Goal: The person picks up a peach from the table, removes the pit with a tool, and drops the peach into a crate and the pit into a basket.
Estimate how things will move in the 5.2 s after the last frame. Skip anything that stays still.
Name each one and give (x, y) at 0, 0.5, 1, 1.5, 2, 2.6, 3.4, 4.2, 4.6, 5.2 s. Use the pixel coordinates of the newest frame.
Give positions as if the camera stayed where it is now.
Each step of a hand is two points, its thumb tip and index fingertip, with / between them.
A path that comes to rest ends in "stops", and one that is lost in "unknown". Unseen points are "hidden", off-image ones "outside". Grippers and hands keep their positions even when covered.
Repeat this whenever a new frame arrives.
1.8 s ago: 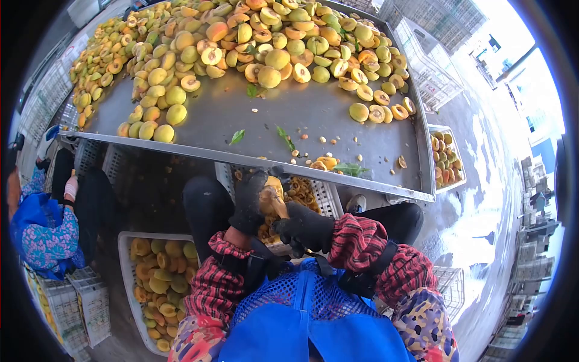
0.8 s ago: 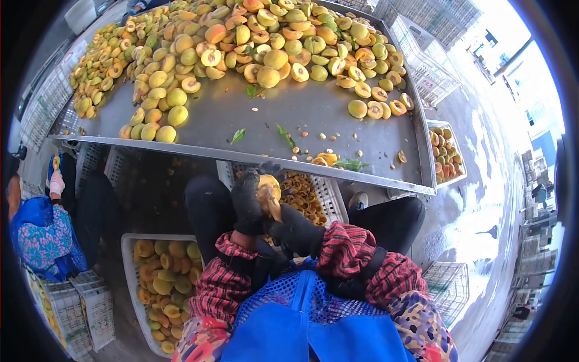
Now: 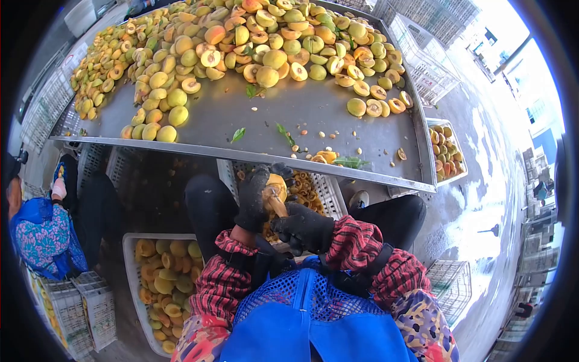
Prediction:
wooden-handled pitting tool: (279, 207) (273, 206) (288, 192) (318, 219) (317, 208) (309, 213) (322, 198) (307, 207) (302, 209) (294, 213)
yellow peach half: (274, 190) (270, 187) (253, 187) (155, 274) hidden hidden hidden hidden hidden hidden
yellow peach half: (356, 107) (356, 107) (356, 107) (356, 107) (356, 107) (330, 116) (292, 184) (292, 196) (288, 195) (286, 201)
left hand: (276, 191)/(269, 175) (266, 178)/(268, 170) (233, 177)/(246, 167) (141, 253)/(139, 252) (355, 100)/(350, 90) (340, 92)/(354, 107) (298, 165)/(311, 157) (306, 194)/(302, 187) (297, 188)/(295, 184) (291, 193)/(293, 185)
right hand: (272, 223)/(277, 225) (263, 220)/(267, 225) (278, 210)/(279, 211) (318, 232)/(319, 230) (320, 218)/(319, 216) (314, 226)/(311, 223) (322, 216)/(322, 205) (309, 224)/(313, 210) (298, 228)/(302, 215) (295, 230)/(298, 221)

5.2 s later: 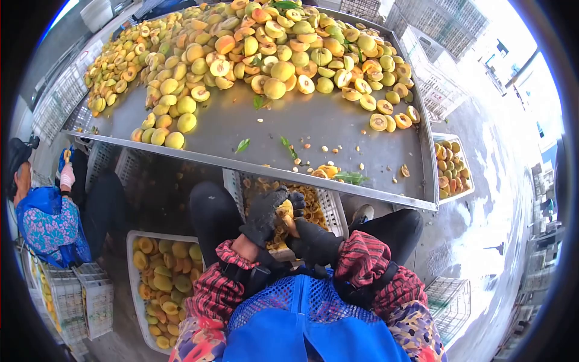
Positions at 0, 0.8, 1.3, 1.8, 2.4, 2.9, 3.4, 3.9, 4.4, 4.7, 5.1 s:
wooden-handled pitting tool: (290, 225) (286, 222) (280, 222) (299, 213) (329, 219) (344, 206) (332, 210) (315, 214) (297, 221) (294, 221) (288, 224)
yellow peach half: (284, 213) (280, 207) (278, 205) (168, 226) hidden hidden hidden hidden hidden hidden hidden
yellow-green peach half: (378, 122) (378, 122) (378, 122) (378, 122) (378, 122) (386, 126) (297, 188) (282, 209) (279, 213) stops
left hand: (288, 205)/(291, 198) (281, 198)/(288, 193) (265, 190)/(285, 185) (150, 215)/(163, 199) (280, 118)/(275, 103) (391, 130)/(385, 121) (316, 195)/(318, 185) (290, 209)/(293, 197) (272, 198)/(285, 190) (258, 192)/(286, 192) (269, 195)/(285, 197)
right hand: (290, 242)/(294, 234) (282, 233)/(278, 238) (275, 232)/(271, 236) (294, 233)/(297, 226) (334, 232)/(331, 229) (346, 211)/(339, 211) (333, 215)/(324, 219) (313, 225)/(305, 224) (298, 237)/(303, 228) (293, 236)/(300, 227) (289, 242)/(295, 232)

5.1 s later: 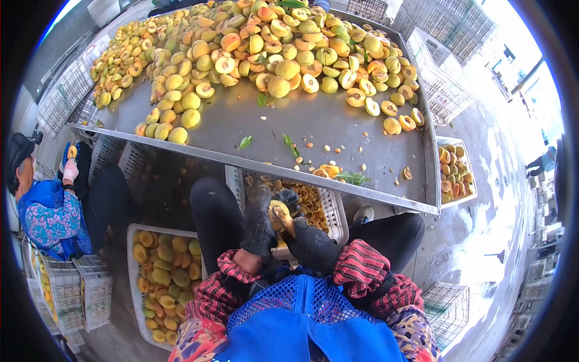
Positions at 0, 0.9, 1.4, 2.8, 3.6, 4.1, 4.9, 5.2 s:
wooden-handled pitting tool: (287, 223) (281, 225) (276, 222) (266, 224) (262, 223) (267, 225) (301, 239) (305, 232)
yellow-green peach half: (278, 213) (274, 214) (268, 210) (260, 208) (260, 206) (265, 209) (170, 232) hidden
left hand: (269, 193)/(285, 195) (271, 203)/(282, 200) (270, 207)/(268, 198) (242, 193)/(266, 186) (243, 188)/(265, 186) (264, 201)/(268, 197) (151, 213)/(163, 207) (148, 226)/(142, 218)
right hand: (287, 240)/(294, 230) (282, 242)/(284, 233) (277, 235)/(277, 228) (263, 242)/(265, 234) (257, 240)/(258, 237) (272, 240)/(276, 231) (303, 258)/(300, 249) (307, 242)/(308, 230)

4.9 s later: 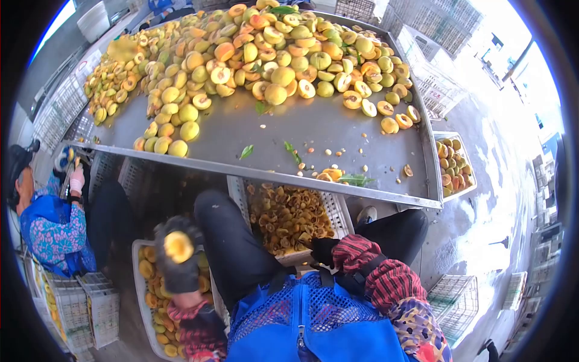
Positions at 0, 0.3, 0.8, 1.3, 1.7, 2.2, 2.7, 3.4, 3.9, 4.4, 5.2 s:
wooden-handled pitting tool: (308, 244) (312, 237) (321, 222) (332, 200) (344, 178) (335, 182) (318, 195) (304, 207) (301, 207) (297, 213) (319, 226)
yellow peach half: (306, 89) (306, 89) (306, 89) (311, 104) (303, 146) (309, 178) (301, 186) (297, 194) (293, 196) (292, 196) (171, 292)
left hand: (158, 228)/(170, 222) (155, 241)/(147, 234) (319, 67)/(316, 62) (315, 105)/(311, 100) (315, 155)/(315, 133) (311, 162)/(327, 158) (288, 163)/(309, 156) (303, 186)/(303, 177) (295, 193)/(291, 182) (283, 193)/(291, 181) (173, 287)/(168, 286)
right hand: (311, 262)/(308, 254) (315, 247)/(315, 235) (316, 245)/(313, 240) (317, 243)/(310, 236) (344, 190)/(333, 188) (331, 197)/(327, 188) (316, 214)/(317, 206) (303, 225)/(306, 214) (298, 227)/(293, 223) (301, 224)/(297, 229) (314, 238)/(320, 240)

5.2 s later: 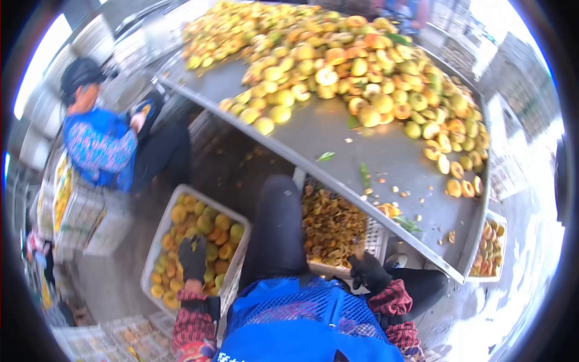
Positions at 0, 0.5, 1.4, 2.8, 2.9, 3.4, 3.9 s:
wooden-handled pitting tool: (359, 251) (363, 252) (407, 217) (375, 238) (374, 239) (364, 239) (352, 239)
large yellow peach half: (369, 116) (372, 118) (380, 213) (360, 222) (361, 221) (357, 223) (349, 223)
left hand: (199, 242)/(194, 238) (377, 106)/(367, 95) (404, 213)/(410, 193) (365, 203)/(387, 200) (363, 202)/(386, 201) (356, 209)/(373, 208) (354, 227)/(355, 209)
right hand: (351, 258)/(353, 263) (356, 256)/(356, 257) (398, 221)/(390, 217) (366, 253)/(374, 244) (364, 253)/(372, 244) (353, 254)/(356, 246) (340, 255)/(343, 247)

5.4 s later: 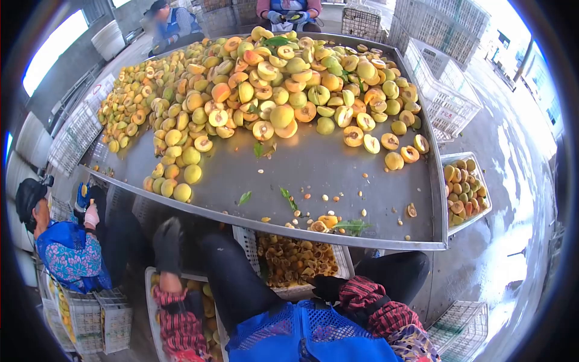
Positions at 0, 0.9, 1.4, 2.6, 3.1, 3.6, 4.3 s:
wooden-handled pitting tool: hidden (334, 235) (349, 229) (339, 227) (311, 263) (309, 259) (298, 265)
orange-yellow peach half: (263, 130) (279, 174) (326, 237) (298, 251) (295, 252) (298, 248) (290, 253)
left hand: (175, 222)/(178, 221) (275, 172)/(277, 162) (321, 256)/(320, 225) (310, 250)/(317, 236) (278, 231)/(304, 224) (290, 244)/(299, 234) (295, 249)/(299, 237)
right hand: (311, 290)/(312, 286) (330, 249)/(322, 247) (344, 231)/(330, 235) (331, 243)/(330, 234) (308, 279)/(313, 269) (302, 277)/(305, 265) (295, 281)/(296, 274)

